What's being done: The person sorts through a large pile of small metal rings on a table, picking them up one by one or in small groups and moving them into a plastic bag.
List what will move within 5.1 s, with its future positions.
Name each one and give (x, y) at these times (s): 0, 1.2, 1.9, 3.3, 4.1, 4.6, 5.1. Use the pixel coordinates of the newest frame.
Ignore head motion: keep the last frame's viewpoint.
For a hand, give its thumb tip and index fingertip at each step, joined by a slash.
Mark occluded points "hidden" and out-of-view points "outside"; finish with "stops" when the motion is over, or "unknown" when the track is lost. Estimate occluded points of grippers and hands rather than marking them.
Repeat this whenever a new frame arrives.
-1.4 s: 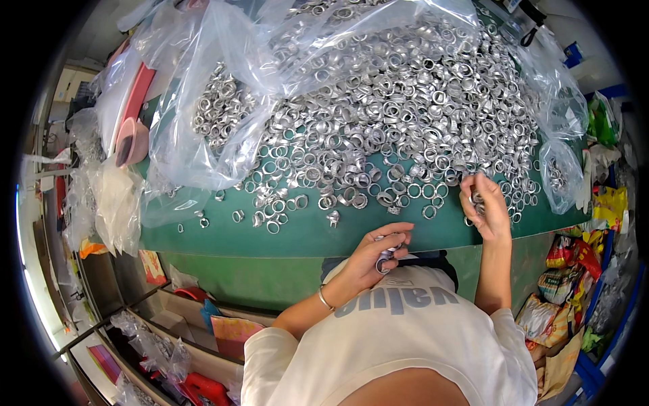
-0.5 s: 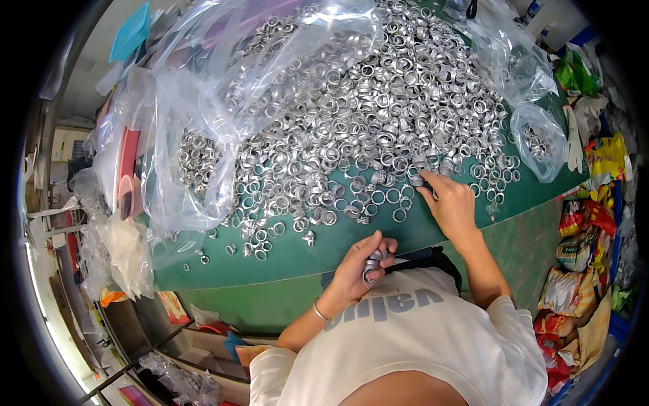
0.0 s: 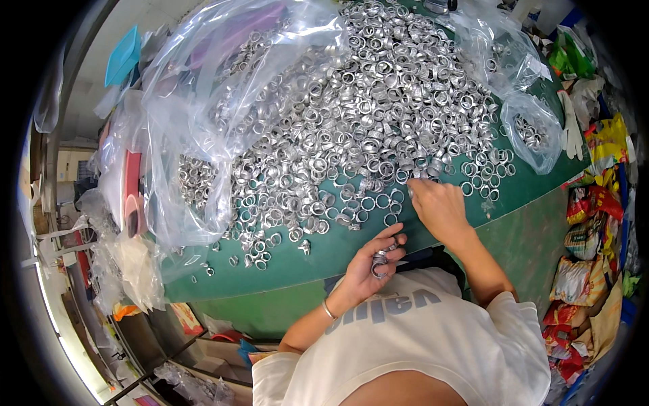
bunch of silver metal rings: (380, 263) (406, 241) (402, 248) (401, 250) (399, 253) (407, 254) (423, 226)
left hand: (390, 239)/(399, 224) (398, 213)/(416, 217) (406, 222)/(414, 223) (404, 225)/(417, 225) (403, 227)/(413, 226) (414, 230)/(424, 221) (421, 200)/(438, 197)
right hand: (415, 194)/(416, 188) (421, 209)/(421, 201) (444, 169)/(447, 164) (557, 124)/(537, 113) (551, 130)/(543, 117) (482, 169)/(484, 165) (489, 175)/(493, 165)

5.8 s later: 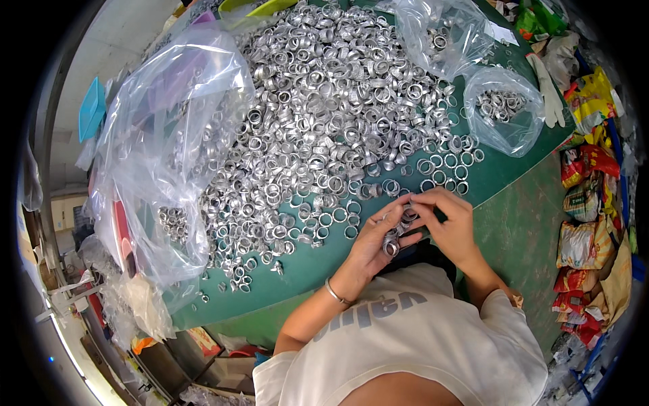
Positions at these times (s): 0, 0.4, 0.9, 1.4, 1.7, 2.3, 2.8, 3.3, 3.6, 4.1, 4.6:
bunch of silver metal rings: (396, 232) (391, 228) (365, 213) (184, 156) hidden hidden hidden hidden hidden hidden hidden
bunch of silver metal rings: hidden hidden hidden hidden hidden hidden hidden (485, 189) (490, 184) (497, 175) (504, 166)
left hand: (393, 202)/(411, 198) (390, 204)/(401, 195) (377, 206)/(376, 189) (163, 148)/(169, 137) (160, 117)/(157, 113) (408, 158)/(402, 138) (355, 150)/(349, 127) (427, 197)/(430, 178) (433, 168)/(431, 160) (427, 169)/(427, 166) (430, 164)/(434, 148)
right hand: (418, 206)/(416, 200) (435, 201)/(435, 193) (385, 190)/(371, 162) (439, 155)/(435, 148) (443, 166)/(445, 153) (484, 170)/(481, 156) (476, 172)/(479, 168) (480, 188)/(477, 177) (498, 172)/(490, 165) (467, 155)/(467, 146) (508, 150)/(497, 146)

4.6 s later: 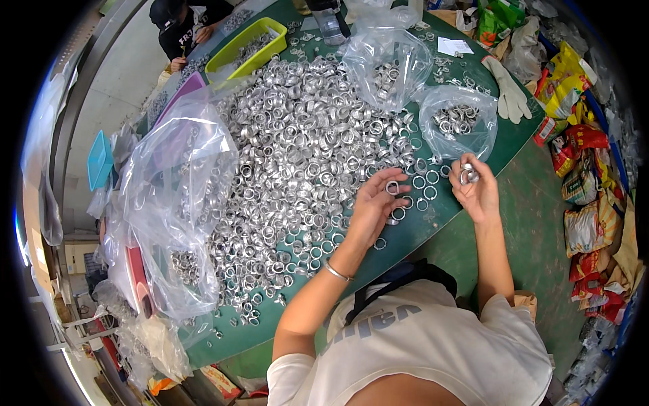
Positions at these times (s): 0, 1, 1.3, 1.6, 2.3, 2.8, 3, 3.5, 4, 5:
bunch of silver metal rings: (469, 175) (437, 183) (444, 181) (436, 182) (428, 197) (434, 217) (440, 204) (414, 181) (410, 184) (423, 178)
small bunch of silver metal rings: (392, 189) hidden hidden hidden (393, 203) (391, 220) (389, 222) (368, 210) (350, 201) (347, 212)
left hand: (398, 189)/(401, 174) (374, 163)/(375, 153) (360, 176)/(364, 165) (369, 187)/(371, 167) (399, 202)/(400, 187) (391, 222)/(401, 215) (384, 212)/(401, 203) (366, 193)/(358, 178) (357, 186)/(354, 184) (353, 192)/(362, 194)
right hand: (469, 159)/(459, 158) (428, 184)/(426, 176) (431, 183)/(432, 178) (421, 184)/(421, 183) (406, 207)/(405, 193) (416, 221)/(417, 198) (444, 189)/(428, 189) (399, 178)/(399, 173) (401, 185)/(404, 180) (417, 181)/(417, 172)

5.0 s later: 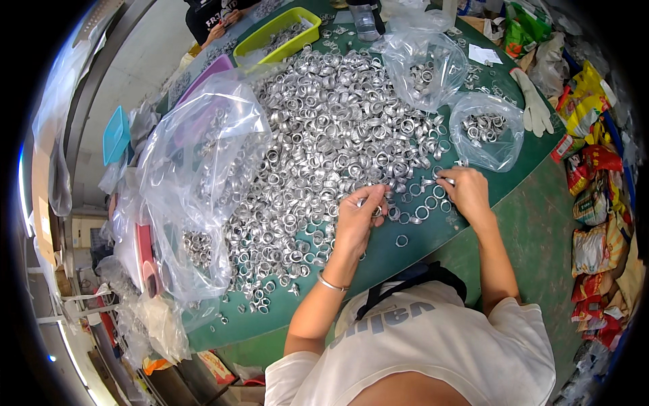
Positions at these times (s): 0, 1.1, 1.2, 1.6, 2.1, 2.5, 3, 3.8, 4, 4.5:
bunch of silver metal rings: (447, 181) (458, 163) (456, 172) (465, 160) (461, 168) (425, 213) (399, 216) (373, 217) stops
small bunch of silver metal rings: (373, 207) (388, 216) (388, 216) (389, 218) (398, 224) hidden hidden hidden hidden hidden
left hand: (381, 187)/(389, 190) (412, 210)/(415, 203) (411, 211)/(415, 202) (411, 212)/(416, 204) (394, 198)/(412, 196) (395, 195)/(425, 200) (384, 197)/(399, 189) (354, 198)/(372, 185) stops
right hand: (441, 183)/(442, 174) (446, 155)/(444, 155) (450, 156)/(444, 160) (449, 152)/(447, 149) (450, 156)/(447, 160) (406, 212)/(408, 203) (432, 193)/(425, 182) (396, 223)/(388, 210) (400, 218)/(393, 203) (408, 207)/(405, 197)

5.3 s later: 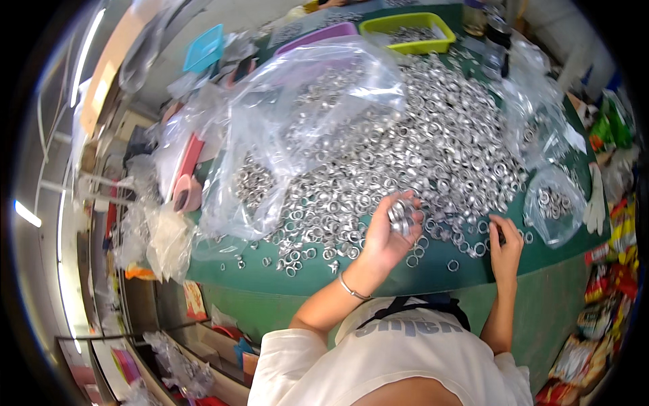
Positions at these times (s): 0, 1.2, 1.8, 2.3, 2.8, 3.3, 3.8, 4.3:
handful of silver metal rings: hidden hidden hidden (491, 197) (494, 194) (498, 190) (494, 185) (504, 183)
left hand: (397, 194)/(409, 193) (433, 237)/(441, 217) (423, 218)/(428, 199) (422, 207)/(433, 190) (427, 191)/(435, 179) (420, 201)/(427, 184) (421, 185)/(421, 178) (411, 177)/(414, 160)
right hand: (494, 224)/(494, 218) (464, 213)/(467, 203) (484, 211)/(488, 202) (488, 195)/(485, 179) (472, 188)/(475, 174) (501, 180)/(497, 176) (481, 181)/(482, 182) (486, 171)/(490, 171)

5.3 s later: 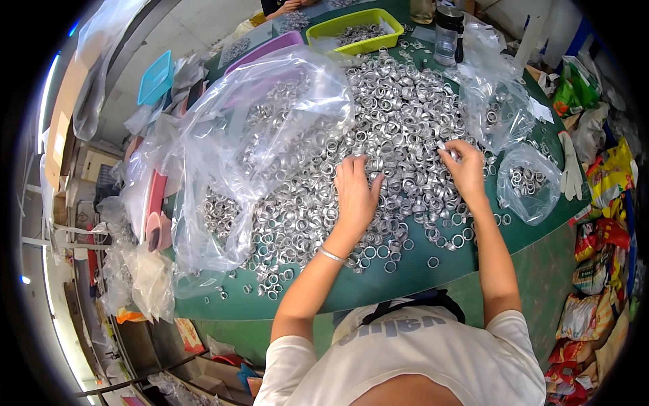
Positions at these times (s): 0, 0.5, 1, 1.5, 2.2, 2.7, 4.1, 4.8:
handful of silver metal rings: (453, 154) (470, 166) (411, 218) (407, 212) (423, 202) (424, 210) (413, 234) (404, 237)
left hand: (379, 177)/(367, 157) (375, 183)/(365, 172) (402, 200)/(419, 200) (404, 193)/(412, 191) (422, 186)/(430, 180) (415, 180)/(436, 187) (409, 218)/(425, 208) (394, 217)/(415, 210)
right hand: (441, 152)/(447, 146) (471, 140)/(469, 159) (408, 203)/(418, 207) (445, 138)/(444, 126) (445, 148)/(447, 137) (433, 196)/(430, 186) (438, 188)/(435, 166) (446, 192)/(452, 167)

